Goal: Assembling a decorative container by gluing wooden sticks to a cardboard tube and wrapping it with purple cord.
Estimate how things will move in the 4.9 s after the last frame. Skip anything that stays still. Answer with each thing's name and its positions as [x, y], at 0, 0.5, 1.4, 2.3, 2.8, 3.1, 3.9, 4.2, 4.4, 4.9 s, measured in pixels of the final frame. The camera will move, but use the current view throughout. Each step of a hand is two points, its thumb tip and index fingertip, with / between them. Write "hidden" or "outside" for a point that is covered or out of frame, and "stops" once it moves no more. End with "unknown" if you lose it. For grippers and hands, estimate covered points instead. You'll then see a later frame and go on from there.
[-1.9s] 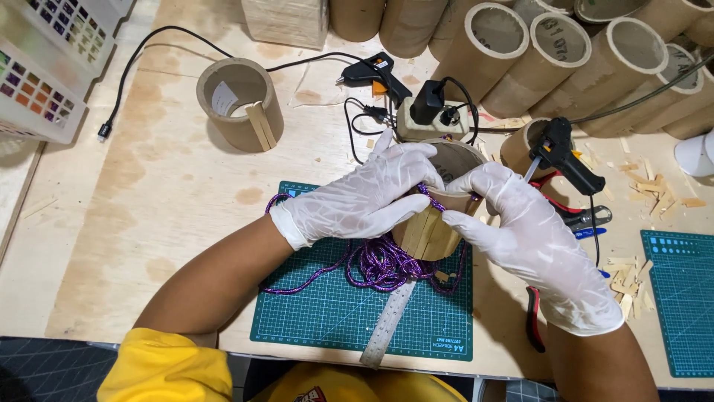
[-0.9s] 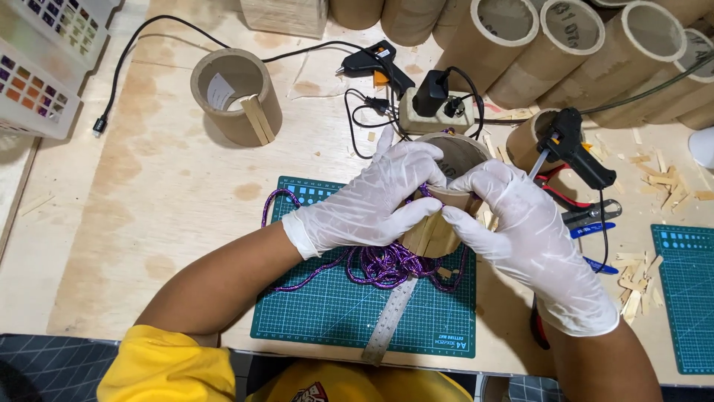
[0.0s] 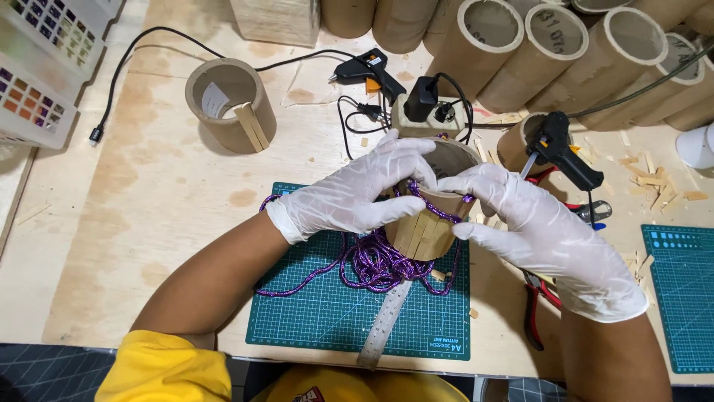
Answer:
cardboard tube covered with wooden sticks: [431, 201] [429, 200] [430, 174] [425, 181] [423, 184] [420, 181] [411, 184] [415, 192] [424, 191] [446, 167]
left hand: [422, 204]/[431, 194] [423, 194]/[430, 197] [429, 209]/[388, 94] [435, 217]/[431, 138] [421, 184]/[431, 174] [418, 181]/[424, 177] [410, 183]/[411, 177] [402, 185]/[416, 95] [405, 239]/[416, 111] [439, 225]/[399, 95]
right hand: [457, 229]/[437, 183] [454, 220]/[439, 189] [479, 180]/[458, 152] [440, 197]/[441, 171] [439, 199]/[435, 180] [436, 199]/[434, 181] [414, 201]/[423, 183] [439, 214]/[449, 195] [459, 211]/[462, 190] [516, 109]/[475, 102]

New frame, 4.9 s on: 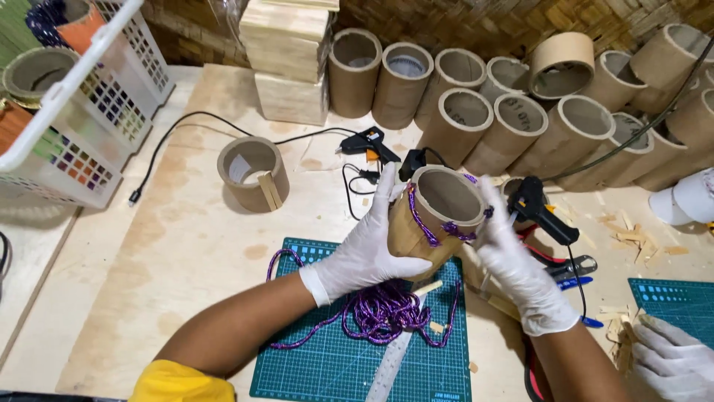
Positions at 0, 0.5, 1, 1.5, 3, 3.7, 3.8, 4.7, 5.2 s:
cardboard tube covered with wooden sticks: [435, 222] [460, 236] [444, 225] [420, 233] [478, 209] [402, 231] [402, 233] [406, 227] [406, 227]
bundle of purple cord: [383, 313] [383, 313] [383, 313] [383, 313] [383, 313] [399, 332] [399, 333] [391, 354] [394, 335]
left hand: [431, 272]/[393, 165] [438, 277]/[419, 179] [440, 286]/[407, 179] [403, 262]/[414, 184] [401, 239]/[418, 182] [383, 343]/[386, 311] [381, 340]/[389, 310] [354, 366]/[358, 345] [387, 376]/[373, 365]
right hand: [489, 176]/[458, 170] [469, 260]/[469, 205] [435, 260]/[467, 200] [440, 282]/[447, 199] [467, 271]/[467, 218] [380, 279]/[418, 212] [376, 278]/[417, 215] [511, 354]/[499, 351] [458, 334]/[440, 328]

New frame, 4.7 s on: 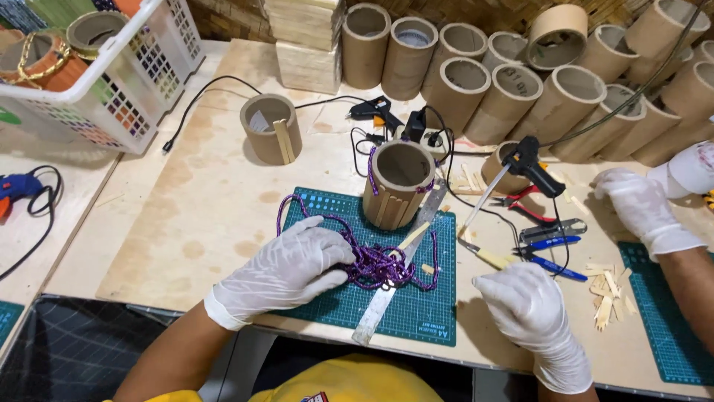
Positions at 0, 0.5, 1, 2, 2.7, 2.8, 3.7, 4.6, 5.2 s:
bundle of purple cord: [377, 266] [385, 267] [379, 264] [379, 221] [356, 231] [345, 231] [353, 230] [365, 230] [371, 233]
left hand: [346, 275]/[350, 261] [374, 291]/[363, 285] [430, 242]/[451, 191] [405, 162]/[408, 179] [424, 189]/[447, 189] [415, 185]/[442, 180] [439, 211]/[457, 187] [389, 180]/[399, 173] [389, 201]/[398, 183]
right hand: [489, 287]/[477, 279] [446, 279]/[429, 274] [444, 229]/[437, 221] [482, 202]/[483, 189] [565, 170]/[571, 156] [586, 165]/[591, 155] [476, 190]/[478, 158] [430, 210]/[428, 196] [448, 208]/[438, 203]

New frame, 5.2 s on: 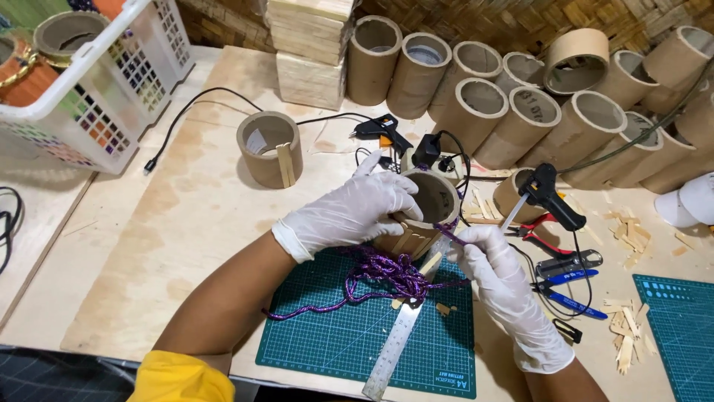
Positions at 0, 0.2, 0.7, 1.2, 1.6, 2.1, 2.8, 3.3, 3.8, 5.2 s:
bundle of purple cord: [386, 272] [386, 272] [387, 272] [385, 270] [385, 270] [390, 271] [390, 271] [391, 272] [425, 304] [402, 285]
pale yellow utility knife: [551, 322] [551, 322] [551, 322] [551, 322] [551, 322] [551, 322] [551, 322] [551, 322] [551, 322] [518, 287]
left hand: [403, 235]/[413, 215] [412, 239]/[422, 218] [412, 242]/[425, 221] [405, 232]/[411, 223] [410, 236]/[412, 228] [409, 235]/[409, 228] [410, 235]/[412, 230] [412, 237]/[415, 230] [448, 283]/[450, 277] [397, 345]/[391, 344]
right hand: [467, 243]/[456, 238] [460, 247]/[448, 240] [452, 250]/[445, 245] [447, 251]/[443, 243] [442, 250]/[442, 242] [448, 246]/[453, 236] [443, 244]/[448, 241] [444, 245]/[447, 243] [449, 288]/[457, 279] [527, 307]/[534, 285]

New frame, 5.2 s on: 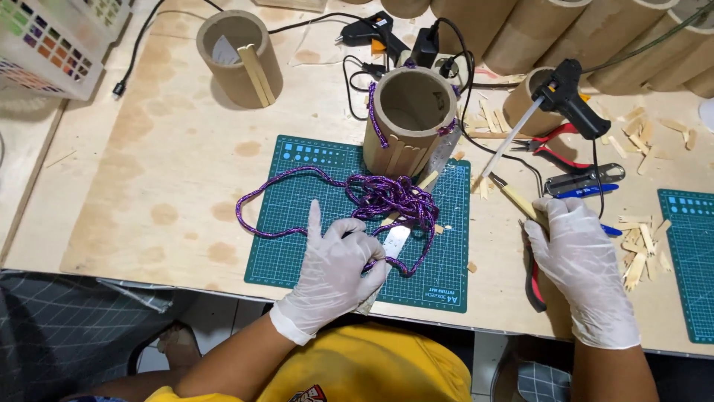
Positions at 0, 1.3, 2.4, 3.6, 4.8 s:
pale yellow utility knife: [522, 204] [432, 304] [411, 306] stops
right hand: [529, 224]/[540, 201] [455, 340]/[438, 289] [440, 357]/[421, 315] [416, 300]/[424, 317] [418, 307]/[426, 303]

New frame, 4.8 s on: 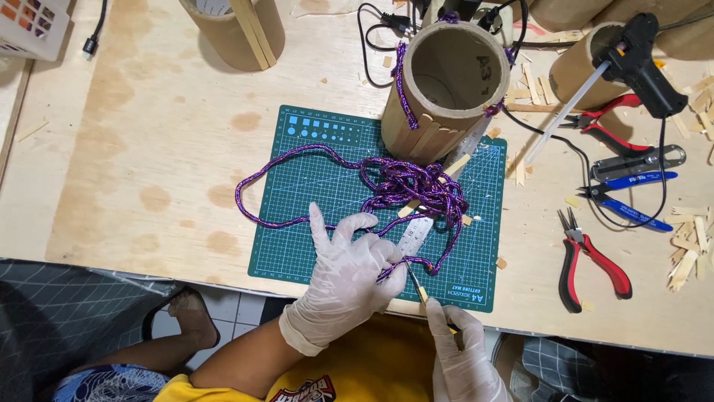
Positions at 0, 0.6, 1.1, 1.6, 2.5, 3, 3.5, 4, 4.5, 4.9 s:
left hand: [400, 268]/[392, 264] [396, 265]/[390, 271] [389, 263]/[384, 274] [390, 261]/[383, 272] [391, 261]/[382, 269] [388, 264]/[384, 271] [386, 261]/[380, 271] [385, 256]/[376, 271] [399, 261]/[386, 257] [397, 264]/[392, 259]
right hand: [437, 302]/[446, 295] [436, 303]/[440, 299] [431, 302]/[440, 297] [432, 301]/[444, 296] [423, 318]/[430, 293] [449, 289]/[442, 288] [488, 306]/[456, 275] [442, 329]/[421, 308] [441, 341]/[428, 287] [495, 300]/[468, 286]

